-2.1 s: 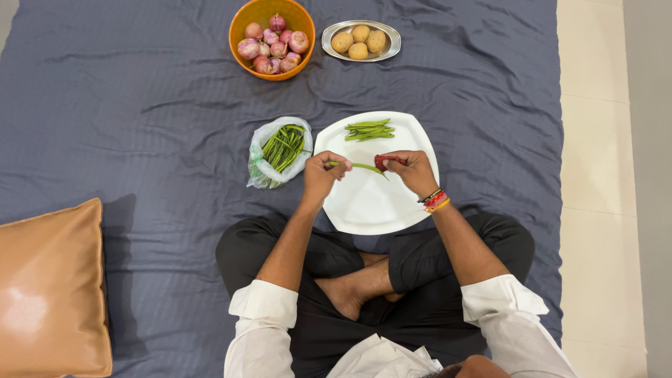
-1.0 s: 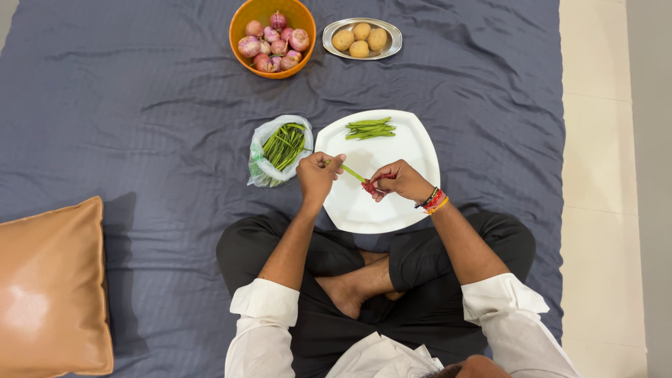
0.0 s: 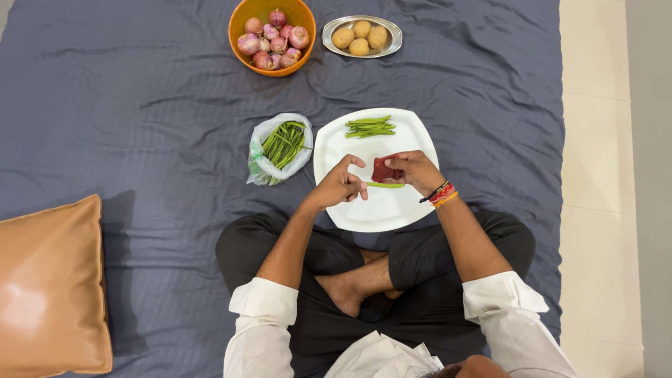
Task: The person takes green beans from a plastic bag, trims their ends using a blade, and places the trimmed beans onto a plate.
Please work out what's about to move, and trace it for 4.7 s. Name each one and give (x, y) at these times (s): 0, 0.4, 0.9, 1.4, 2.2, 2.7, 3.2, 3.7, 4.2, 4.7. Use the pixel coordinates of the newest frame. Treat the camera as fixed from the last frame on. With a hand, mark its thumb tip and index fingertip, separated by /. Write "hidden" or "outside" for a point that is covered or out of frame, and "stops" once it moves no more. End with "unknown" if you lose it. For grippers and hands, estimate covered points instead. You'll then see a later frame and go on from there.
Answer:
green bean: (382, 185) (379, 183) (359, 177) (365, 170) (355, 165) (371, 151) (375, 159) (376, 159) (369, 152) (374, 164)
small dark red blade: (385, 170) (373, 184) (369, 181) (377, 175) (382, 174) (384, 150) (395, 148) (372, 162) (408, 145) (391, 157)
left hand: (364, 184)/(367, 168) (359, 173)/(358, 166) (357, 173)/(352, 162) (357, 169)/(360, 168) (341, 160)/(342, 161) (349, 161)/(354, 164) (359, 170)/(362, 175) (361, 173)/(363, 177) (358, 165)/(361, 166) (364, 170)/(366, 171)
right hand: (388, 161)/(380, 162) (376, 175)/(366, 175) (372, 176)/(365, 179) (382, 170)/(375, 173) (386, 168)/(378, 172) (385, 158)/(382, 148) (400, 149)/(395, 137) (379, 167)/(370, 155) (413, 140)/(412, 133) (392, 157)/(389, 151)

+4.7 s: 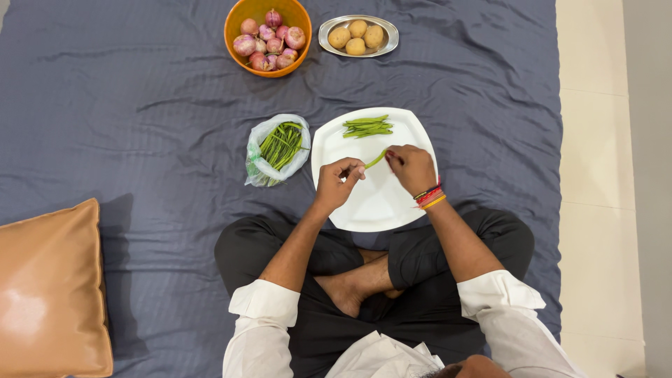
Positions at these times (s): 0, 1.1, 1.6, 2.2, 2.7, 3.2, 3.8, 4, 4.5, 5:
green bean: (373, 162) (364, 158) (362, 159) (356, 172) (362, 165) (344, 131) (341, 134) (340, 132) (360, 147) (369, 126)
small dark red blade: (390, 155) (397, 145) (386, 153) (368, 163) (376, 152) (398, 147) (374, 216) (395, 178) (377, 200) (380, 205)
left hand: (363, 168)/(365, 169) (356, 167)/(356, 161) (357, 167)/(356, 163) (347, 180)/(343, 172) (346, 182)/(346, 179) (342, 157)/(339, 151) (338, 157)/(335, 153) (338, 157)/(335, 153) (346, 161)/(346, 155) (355, 128)/(359, 123)
right hand: (391, 155)/(388, 149) (403, 147)/(397, 136) (391, 156)/(386, 147) (372, 170)/(369, 160) (379, 156)/(375, 151) (399, 149)/(400, 148) (384, 214)/(385, 211) (395, 184)/(399, 181) (378, 203)/(382, 200) (381, 208)/(388, 205)

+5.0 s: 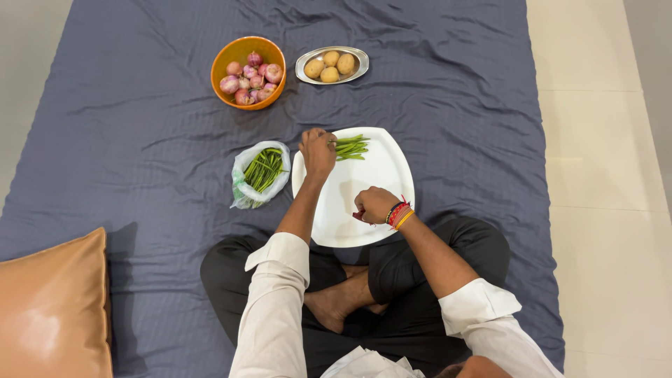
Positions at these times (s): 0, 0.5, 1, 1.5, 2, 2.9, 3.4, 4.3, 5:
small dark red blade: (359, 214) (360, 189) (370, 174) (369, 172) (371, 172) (365, 172) (366, 173) (356, 180) (357, 181)
left hand: (332, 145)/(335, 141) (331, 149)/(329, 136) (338, 144)/(342, 134) (348, 152)/(346, 133) (273, 164)/(274, 161) (259, 160)/(258, 160) (261, 138)/(262, 142) (249, 170)/(250, 168) (241, 178)/(239, 165)
right hand: (360, 217)/(367, 214) (359, 189)/(363, 186) (370, 170)/(370, 168) (371, 165)/(369, 163) (370, 170)/(372, 158) (364, 169)/(364, 165) (364, 170)/(364, 166) (356, 177)/(355, 175) (356, 180)/(354, 176)

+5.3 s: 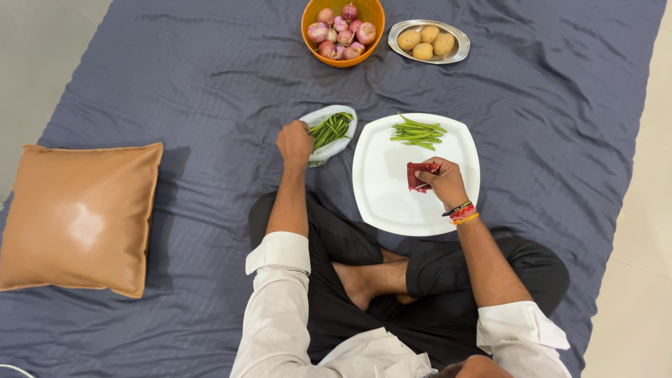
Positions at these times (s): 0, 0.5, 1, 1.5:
left hand: (304, 136)/(306, 129) (307, 129)/(304, 126) (303, 128)/(303, 125) (321, 126)/(314, 122)

